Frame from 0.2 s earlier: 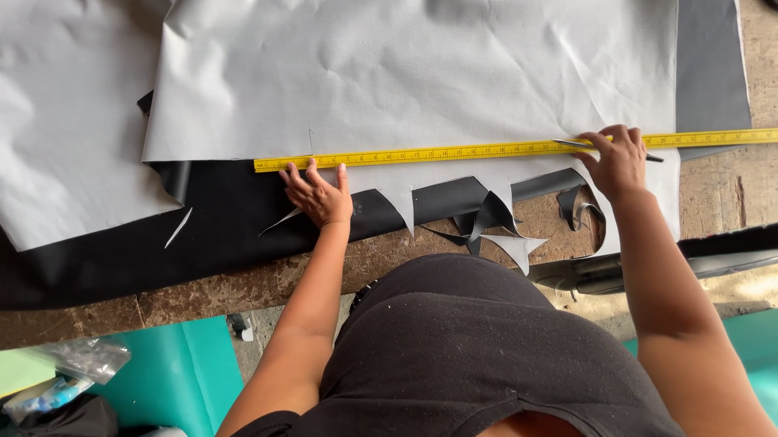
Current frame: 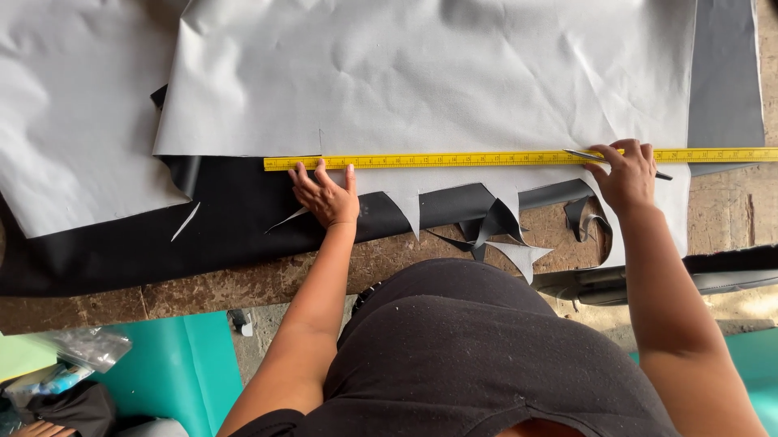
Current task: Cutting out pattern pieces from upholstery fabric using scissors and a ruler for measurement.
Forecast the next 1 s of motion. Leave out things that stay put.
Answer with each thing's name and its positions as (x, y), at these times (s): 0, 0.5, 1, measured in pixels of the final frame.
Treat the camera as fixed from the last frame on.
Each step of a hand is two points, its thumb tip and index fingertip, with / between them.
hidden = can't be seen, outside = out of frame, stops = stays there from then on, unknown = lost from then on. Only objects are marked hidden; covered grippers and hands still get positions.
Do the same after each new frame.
dark pen with silver tip: (616, 163) (619, 161) (654, 153)
right hand: (587, 165)/(590, 147) (589, 161)/(594, 143) (623, 152)/(634, 134)

